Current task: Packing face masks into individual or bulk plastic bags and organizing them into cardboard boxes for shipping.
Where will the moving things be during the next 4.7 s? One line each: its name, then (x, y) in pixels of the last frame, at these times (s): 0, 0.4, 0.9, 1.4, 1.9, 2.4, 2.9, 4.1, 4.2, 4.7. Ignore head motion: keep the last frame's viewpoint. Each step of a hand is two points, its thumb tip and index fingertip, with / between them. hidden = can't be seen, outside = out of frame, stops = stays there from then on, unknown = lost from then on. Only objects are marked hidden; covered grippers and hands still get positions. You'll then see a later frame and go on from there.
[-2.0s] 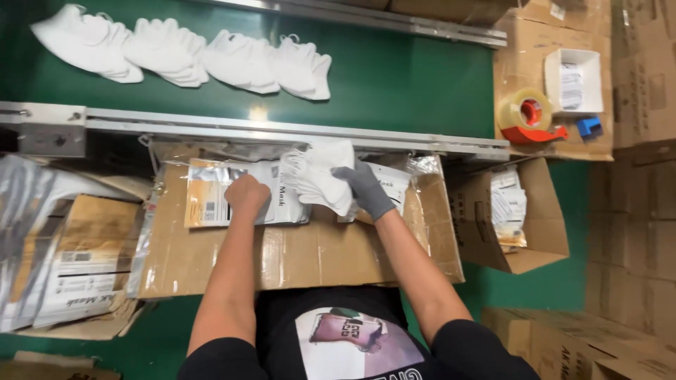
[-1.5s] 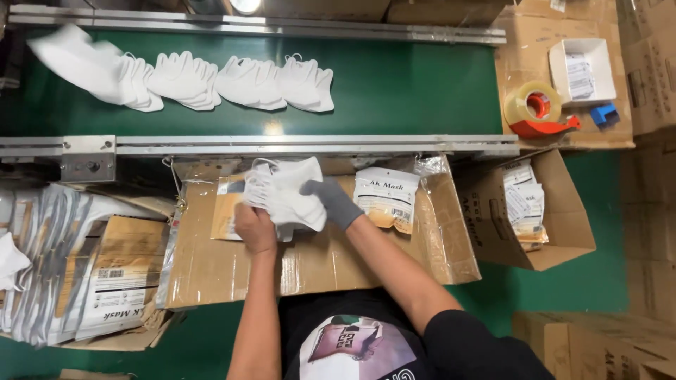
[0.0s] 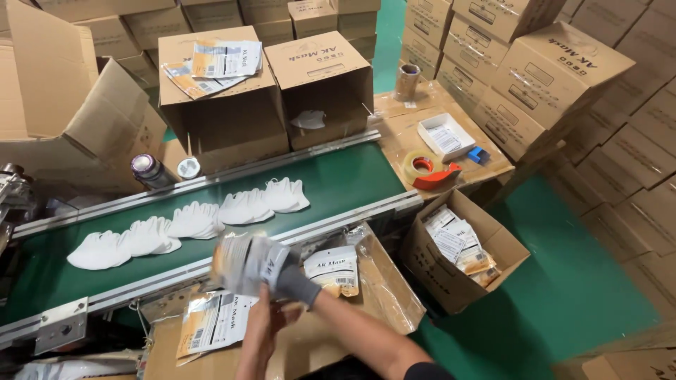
stack of white masks: (283, 197) (283, 197) (283, 197) (283, 197) (318, 177) (280, 194) (238, 208) (232, 224) (233, 215) (250, 178)
AK Mask plastic bag: (251, 264) (255, 308) (272, 287) (330, 285) (334, 302) stops
left hand: (260, 290)/(271, 288) (234, 282)/(235, 281) (255, 257)/(252, 259) (318, 292)/(309, 275) (279, 221)/(271, 209) (294, 210)/(287, 200) (265, 231)/(261, 226) (232, 223)/(223, 219) (232, 223)/(212, 213) (222, 263)/(209, 257)
right hand: (271, 283)/(267, 265) (271, 279)/(278, 269) (264, 266)/(269, 266) (344, 257)/(348, 254) (324, 174)/(343, 178) (287, 191)/(300, 185) (236, 204)/(248, 192) (248, 216)/(252, 202) (249, 215)/(248, 200) (246, 205)/(253, 189)

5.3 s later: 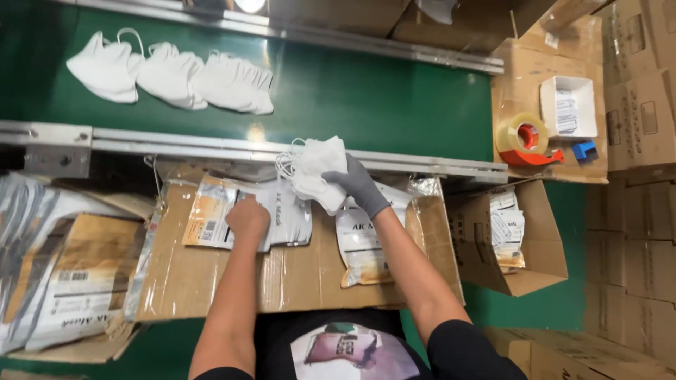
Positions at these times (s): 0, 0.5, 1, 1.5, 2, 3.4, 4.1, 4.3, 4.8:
stack of white masks: (317, 172) (319, 176) (294, 204) (319, 192) hidden hidden hidden hidden hidden
AK Mask plastic bag: (232, 215) (234, 211) (242, 214) (313, 143) (308, 187) (306, 255) (282, 214) (363, 194) (376, 202)
left hand: (260, 212)/(258, 207) (259, 207)/(255, 202) (263, 203)/(262, 200) (313, 198)/(297, 193) (308, 221)/(304, 215) (311, 216)/(307, 218) (262, 180)/(262, 186) (314, 198)/(309, 188) (319, 229)/(322, 217)
right hand: (324, 177)/(327, 157) (325, 180)/(330, 160) (303, 198)/(300, 192) (326, 185)/(338, 171) (310, 202)/(305, 186) (326, 262)/(321, 246) (341, 279)/(341, 257) (374, 223)/(378, 207) (386, 187)/(411, 172)

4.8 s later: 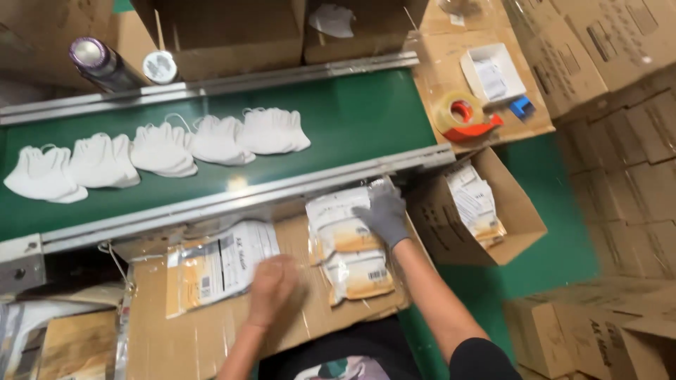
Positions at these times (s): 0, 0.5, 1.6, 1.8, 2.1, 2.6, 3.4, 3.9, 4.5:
stack of white masks: (274, 131) (271, 112) (279, 110) (291, 111) (291, 111) (235, 143) (235, 164) (238, 228) (233, 258)
AK Mask plastic bag: (217, 269) (217, 269) (217, 269) (217, 269) (217, 269) (217, 269) (217, 269) (215, 281) (192, 272)
left hand: (288, 268)/(288, 256) (254, 141)/(238, 141) (256, 144)/(244, 137) (186, 156)/(164, 156) (244, 151)/(232, 146) (236, 178)/(218, 160) (228, 198)/(204, 183) (244, 260)/(244, 259) (219, 254)/(217, 254)
right hand: (348, 206)/(368, 185) (285, 119)/(297, 113) (291, 124)/(292, 113) (303, 127)/(303, 114) (306, 127)/(312, 114) (255, 158)/(247, 123) (242, 200)/(242, 167) (264, 214)/(264, 200) (251, 238)/(253, 224)

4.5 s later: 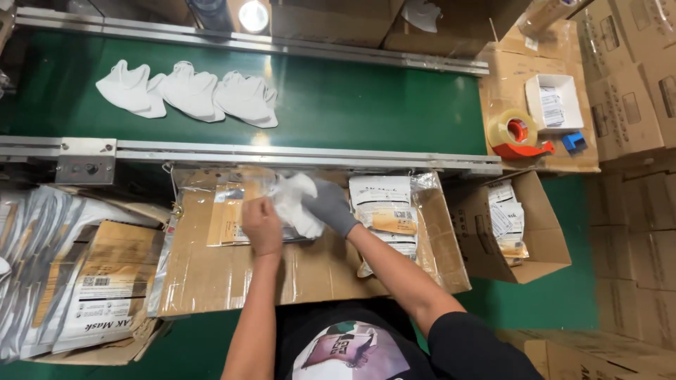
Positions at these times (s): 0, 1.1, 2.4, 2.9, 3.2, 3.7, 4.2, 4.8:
stack of white masks: (247, 99) (247, 99) (247, 99) (247, 99) (247, 99) (247, 99) (247, 99) (350, 83)
AK Mask plastic bag: (245, 211) (310, 189) (336, 233) (340, 239) (339, 239) (347, 199) (383, 232) (380, 228)
left hand: (271, 202)/(270, 202) (300, 220)/(302, 213) (320, 204)/(315, 205) (326, 207)/(321, 207) (324, 203)/(319, 204) (300, 170)/(302, 174) (334, 232)/(333, 216) (306, 171)/(308, 166)
right hand: (302, 196)/(305, 185) (316, 194)/(317, 177) (330, 219)/(324, 210) (331, 218)/(337, 211) (329, 214)/(340, 214) (369, 223)/(372, 209) (398, 222)/(412, 208) (340, 105)/(360, 100)

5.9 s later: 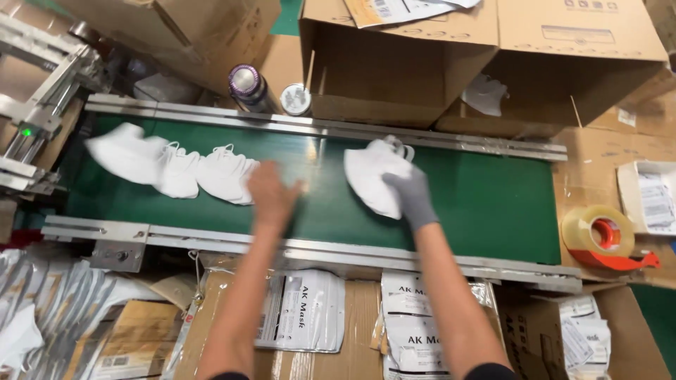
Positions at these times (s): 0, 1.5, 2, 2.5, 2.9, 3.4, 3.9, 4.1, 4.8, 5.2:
stack of white masks: (378, 177) (333, 199) (328, 275) (306, 318) (312, 330) (348, 375) hidden hidden hidden hidden
AK Mask plastic bag: (283, 311) (283, 311) (270, 302) (264, 304) (271, 320) (299, 307) (322, 277) (322, 325) (326, 328) (373, 300)
left hand: (296, 182)/(274, 168) (304, 266)/(291, 247) (300, 292)/(299, 291) (286, 303)/(284, 300) (308, 322)/(300, 313) (353, 320)/(348, 319) (324, 324)/(337, 325) (322, 343)/(313, 324) (310, 312)/(307, 308) (331, 279)/(327, 274)
right hand: (384, 177)/(385, 165) (361, 199)/(357, 174) (347, 256)/(351, 231) (320, 295)/(318, 286) (325, 305)/(320, 296) (346, 304)/(348, 291) (341, 293)/(341, 281) (338, 317)/(334, 306) (323, 345)/(323, 331) (395, 349)/(410, 331)

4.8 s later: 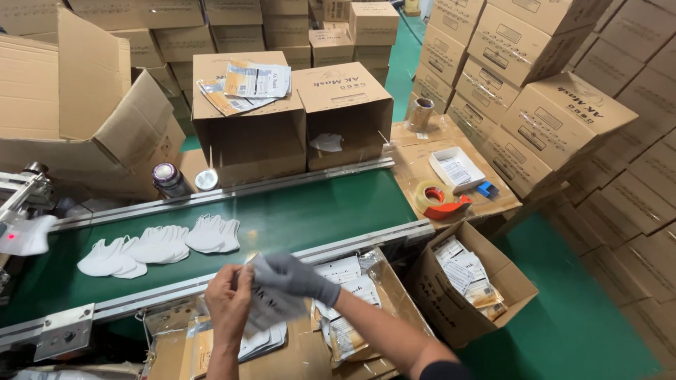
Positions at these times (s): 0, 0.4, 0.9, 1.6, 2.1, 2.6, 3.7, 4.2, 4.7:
AK Mask plastic bag: (269, 301) (307, 284) (335, 292) (344, 288) (323, 294) (323, 294) (323, 294) hidden hidden
small cardboard box of packed masks: (468, 285) (468, 285) (468, 285) (468, 285) (485, 270) (449, 287) (446, 274) (459, 275) (464, 274)
left hand: (246, 270)/(245, 272) (265, 269)/(262, 271) (362, 322)/(334, 281) (370, 312)/(338, 281) (460, 252)/(454, 227) (447, 272)/(443, 264) (458, 250)/(449, 237) (473, 256)/(463, 243) (471, 261)/(465, 247)
right hand: (261, 285)/(261, 284) (324, 293)/(331, 278) (343, 285)/(359, 264) (386, 263)/(391, 257) (526, 324)/(531, 320) (448, 272)/(442, 257) (463, 278)/(459, 273) (496, 266)/(495, 269) (483, 261)/(479, 249)

